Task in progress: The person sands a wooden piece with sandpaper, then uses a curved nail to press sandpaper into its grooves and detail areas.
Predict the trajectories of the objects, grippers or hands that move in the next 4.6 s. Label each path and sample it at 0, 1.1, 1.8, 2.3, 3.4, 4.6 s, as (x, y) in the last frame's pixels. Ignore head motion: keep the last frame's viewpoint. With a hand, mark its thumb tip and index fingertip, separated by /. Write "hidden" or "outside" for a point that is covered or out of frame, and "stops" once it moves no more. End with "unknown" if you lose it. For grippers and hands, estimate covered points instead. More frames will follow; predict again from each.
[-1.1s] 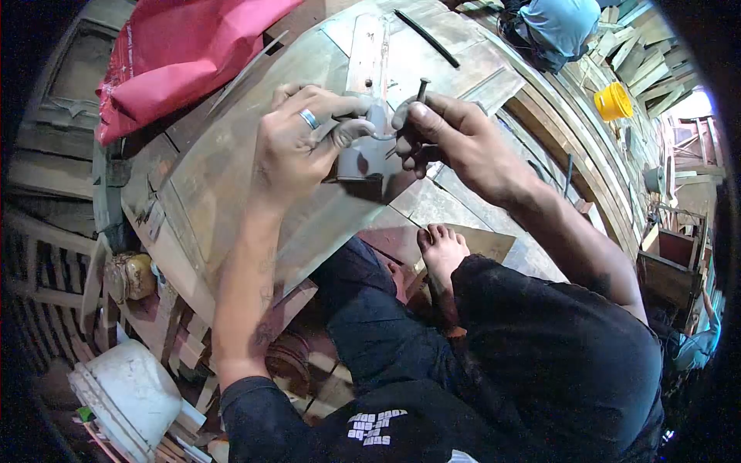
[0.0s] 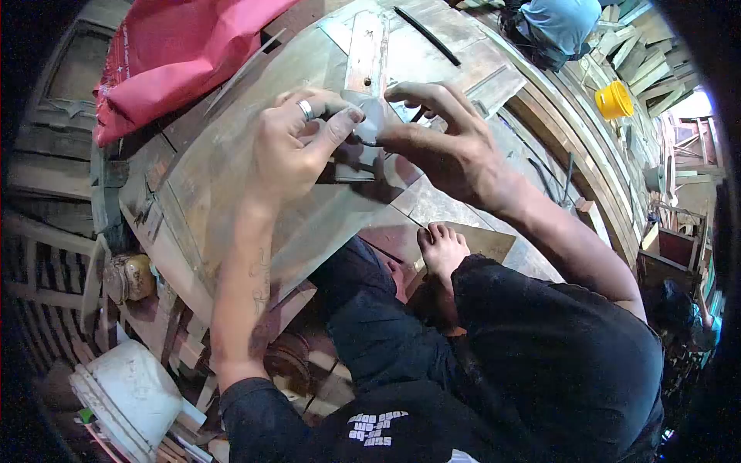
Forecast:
left hand: (350, 118)/(351, 113) (353, 187)/(351, 89) unknown
right hand: (406, 152)/(383, 131) (409, 152)/(364, 119) (402, 171)/(355, 144) (412, 146)/(367, 116) (411, 142)/(370, 118) (420, 184)/(370, 177)

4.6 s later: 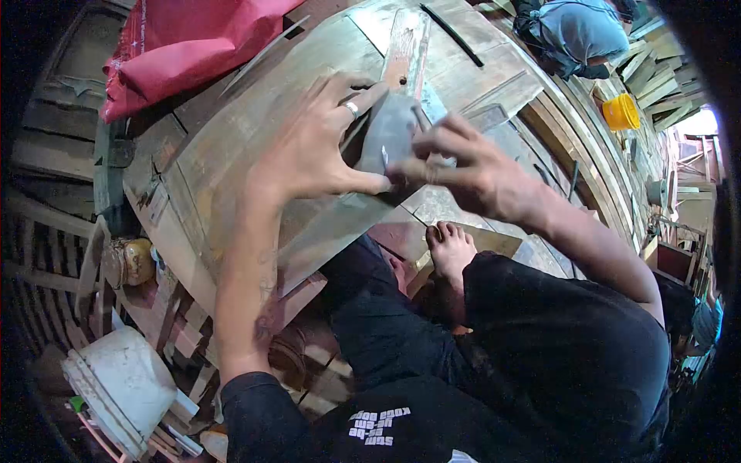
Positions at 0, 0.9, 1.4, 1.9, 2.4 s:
left hand: (381, 179)/(386, 85) (380, 182)/(394, 89) (376, 178)/(388, 82) (383, 177)/(376, 62) (387, 179)/(380, 64)
right hand: (439, 179)/(393, 169) (439, 159)/(395, 143) (427, 162)/(380, 158) (423, 169)/(380, 149) (429, 129)/(386, 114)

